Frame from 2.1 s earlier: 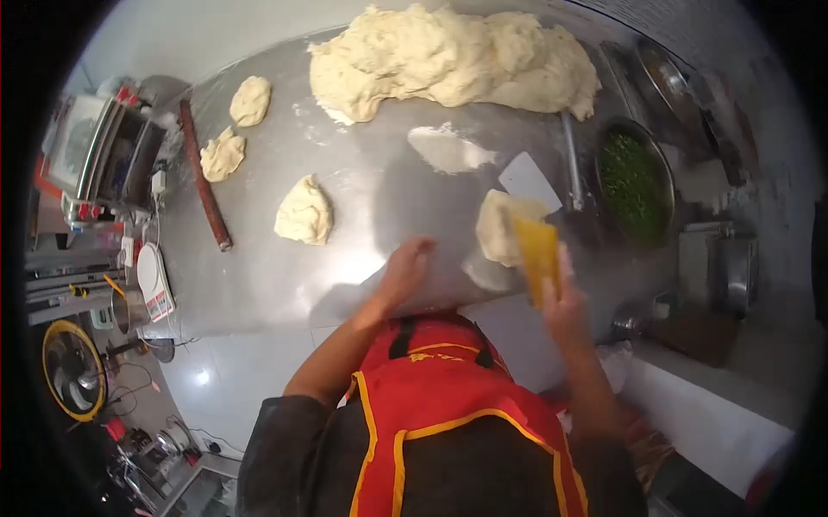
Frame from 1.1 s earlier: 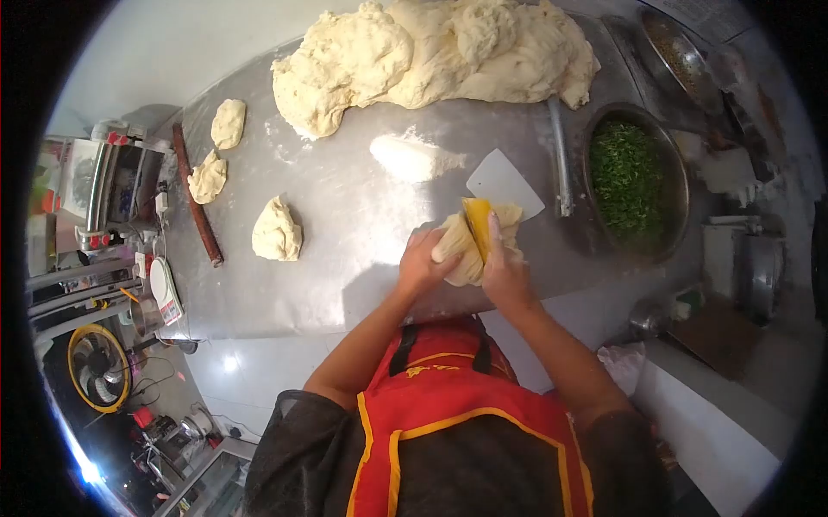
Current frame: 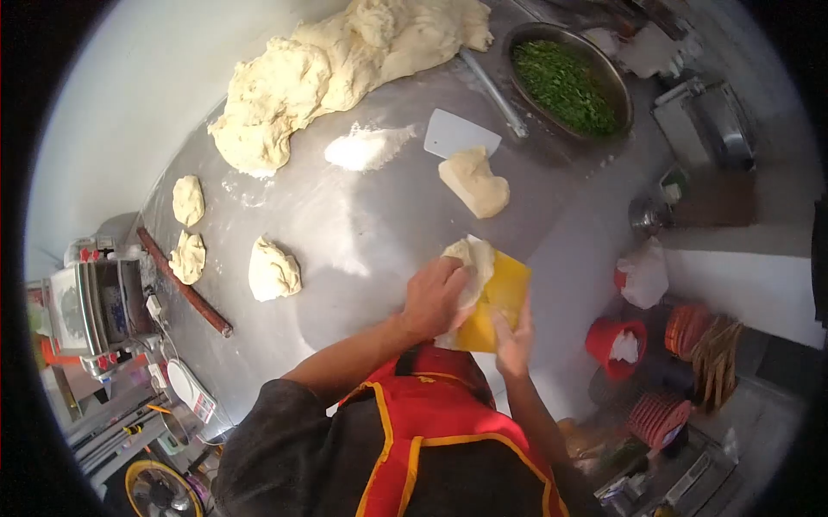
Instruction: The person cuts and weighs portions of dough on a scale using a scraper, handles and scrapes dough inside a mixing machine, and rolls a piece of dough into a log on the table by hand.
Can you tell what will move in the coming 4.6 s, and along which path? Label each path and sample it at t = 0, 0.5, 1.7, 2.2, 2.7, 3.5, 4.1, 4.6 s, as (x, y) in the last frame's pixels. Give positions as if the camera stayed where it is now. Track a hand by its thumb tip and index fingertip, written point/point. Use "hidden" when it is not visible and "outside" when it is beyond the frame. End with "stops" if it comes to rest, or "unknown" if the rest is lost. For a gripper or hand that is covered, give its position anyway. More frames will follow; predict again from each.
yellow dough scraper: (492, 300) (622, 454) outside outside outside outside stops
oblong dough portion: (466, 269) (607, 391) hidden (695, 491) (695, 491) (695, 491) (693, 491) (700, 488)
left hand: (468, 296)/(468, 265) (615, 388)/(623, 397) (696, 496)/(703, 489) (715, 469)/(715, 468) (710, 479)/(713, 476) (715, 478)/(715, 475) (694, 494)/(698, 490) (704, 493)/(706, 488)
right hand: (499, 313)/(526, 284) (619, 467)/(634, 457) outside outside outside outside outside outside

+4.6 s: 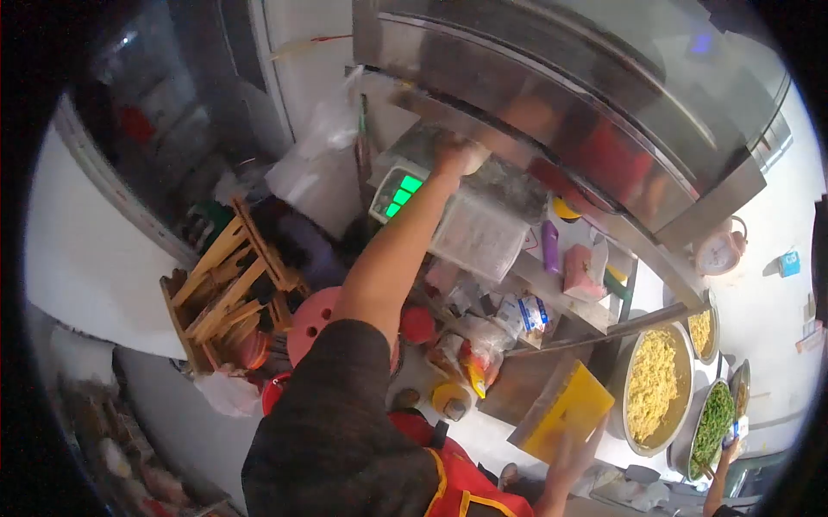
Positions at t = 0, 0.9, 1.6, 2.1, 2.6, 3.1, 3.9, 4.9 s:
yellow dough scraper: (564, 411) outside hidden hidden hidden hidden hidden hidden
oblong dough portion: (472, 156) outside hidden hidden hidden hidden hidden hidden
left hand: (483, 137)/(470, 131) outside unknown
right hand: (574, 429)/(606, 412) outside unknown

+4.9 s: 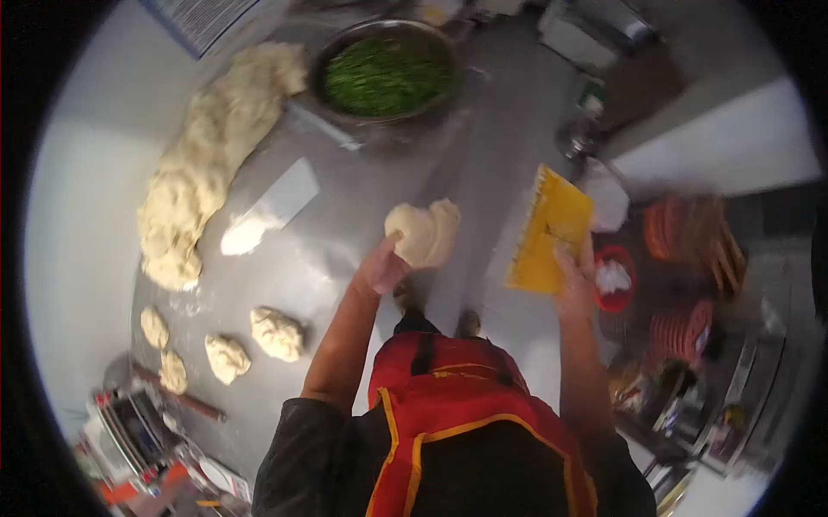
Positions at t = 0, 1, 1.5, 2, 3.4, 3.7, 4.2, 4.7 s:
yellow dough scraper: (550, 233) (678, 443) (704, 441) (724, 426) (700, 375) (686, 353) (549, 239) (222, 84)
lumpy dough portion: (423, 233) (726, 391) (751, 388) stops
left hand: (401, 229)/(424, 223) (726, 392)/(725, 390) (750, 390)/(758, 385) (768, 354)/(769, 350) (683, 363)/(683, 354) (634, 358)/(630, 345) (387, 283)/(348, 279) (216, 134)/(188, 136)
right hand: (561, 251)/(577, 222) (678, 450)/(682, 450) (704, 447)/(701, 452) (726, 433)/(723, 436) (701, 385)/(704, 377) (691, 365)/(693, 344) (571, 251)/(574, 201) (235, 83)/(214, 55)

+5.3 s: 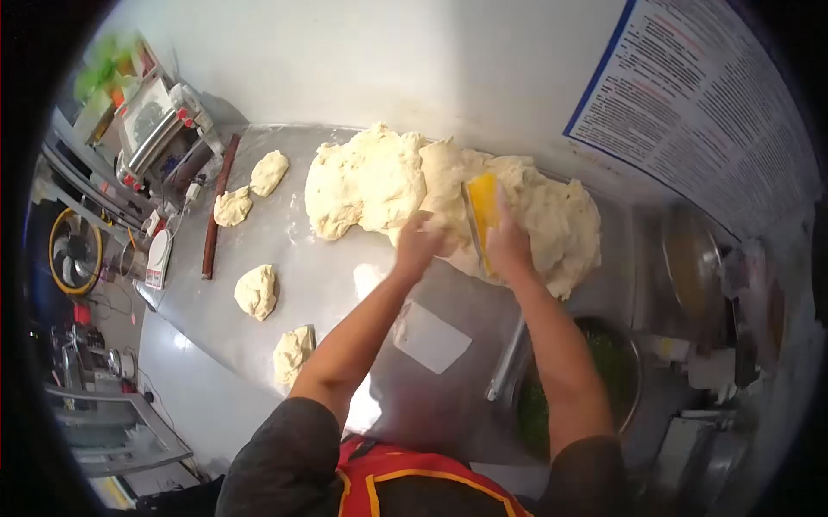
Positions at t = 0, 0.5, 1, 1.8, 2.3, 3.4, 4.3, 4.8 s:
yellow dough scraper: (481, 220) outside outside hidden hidden hidden hidden hidden
small dough chunk: (444, 238) (436, 416) outside hidden hidden hidden hidden hidden
left hand: (444, 231)/(435, 221) (433, 378)/(455, 407) outside unknown
right hand: (498, 231)/(507, 186) outside outside unknown

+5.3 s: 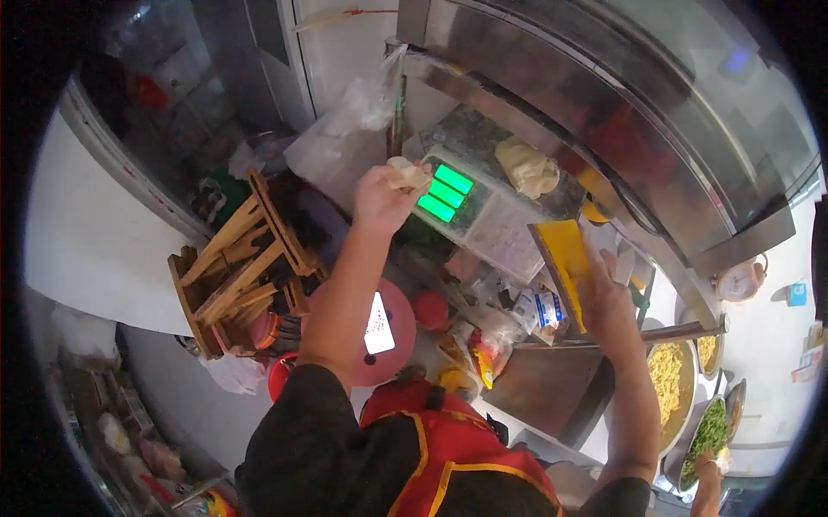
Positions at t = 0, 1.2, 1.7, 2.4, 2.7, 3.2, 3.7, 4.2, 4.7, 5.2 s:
yellow dough scraper: (564, 271) (552, 186) (512, 158) (590, 254) (571, 251) (588, 255) (582, 234) (561, 215) (562, 336) (363, 514)
lumpy dough portion: (527, 167) (527, 167) (527, 167) (527, 167) (527, 167) (527, 167) (527, 167) (518, 175) (378, 283) outside
dough trimmings: (406, 173) hidden hidden (451, 189) (453, 184) (388, 180) (492, 173) (414, 229) (335, 291) outside
left hand: (388, 168)/(405, 160) (511, 174)/(504, 155) (501, 178)/(493, 168) (465, 191)/(466, 186) (442, 173)/(451, 172) (385, 157)/(391, 160) (508, 182)/(495, 167) (535, 173)/(533, 158) (342, 281)/(368, 273) outside
right hand: (591, 281)/(591, 234) (578, 233)/(576, 181) (537, 189)/(517, 141) (610, 276)/(618, 220) (595, 275)/(607, 225) (600, 269)/(618, 234) (593, 238)/(604, 221) (582, 215)/(584, 197) (584, 352)/(590, 309) (371, 515)/(348, 491)

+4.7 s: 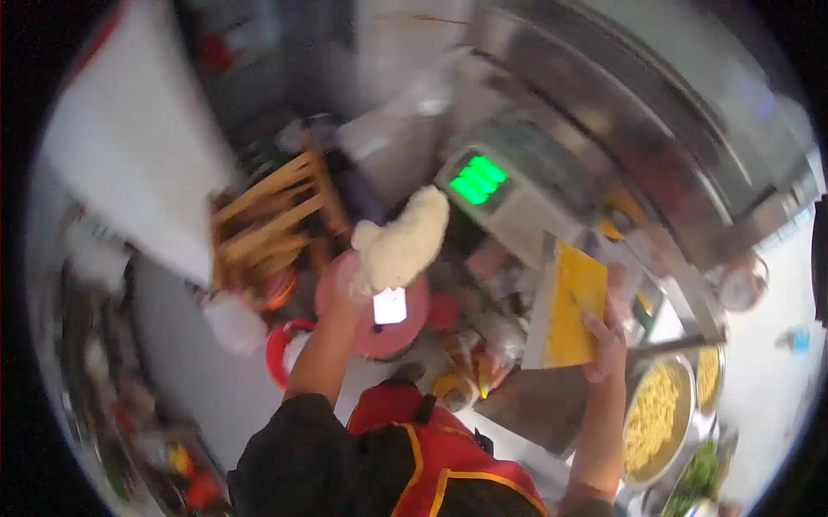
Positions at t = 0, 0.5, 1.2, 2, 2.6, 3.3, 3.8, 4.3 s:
yellow dough scraper: (567, 304) (330, 473) outside outside outside outside hidden hidden
lumpy dough portion: (406, 240) outside hidden outside outside hidden hidden hidden
dough trimmings: (366, 237) outside hidden hidden hidden hidden hidden hidden
left hand: (375, 229)/(399, 228) outside unknown
right hand: (587, 316)/(595, 283) (339, 473)/(323, 443) outside outside/(153, 515) (153, 514)/(148, 502) (130, 413)/(124, 398) (124, 329)/(121, 320) (129, 264)/(131, 264)

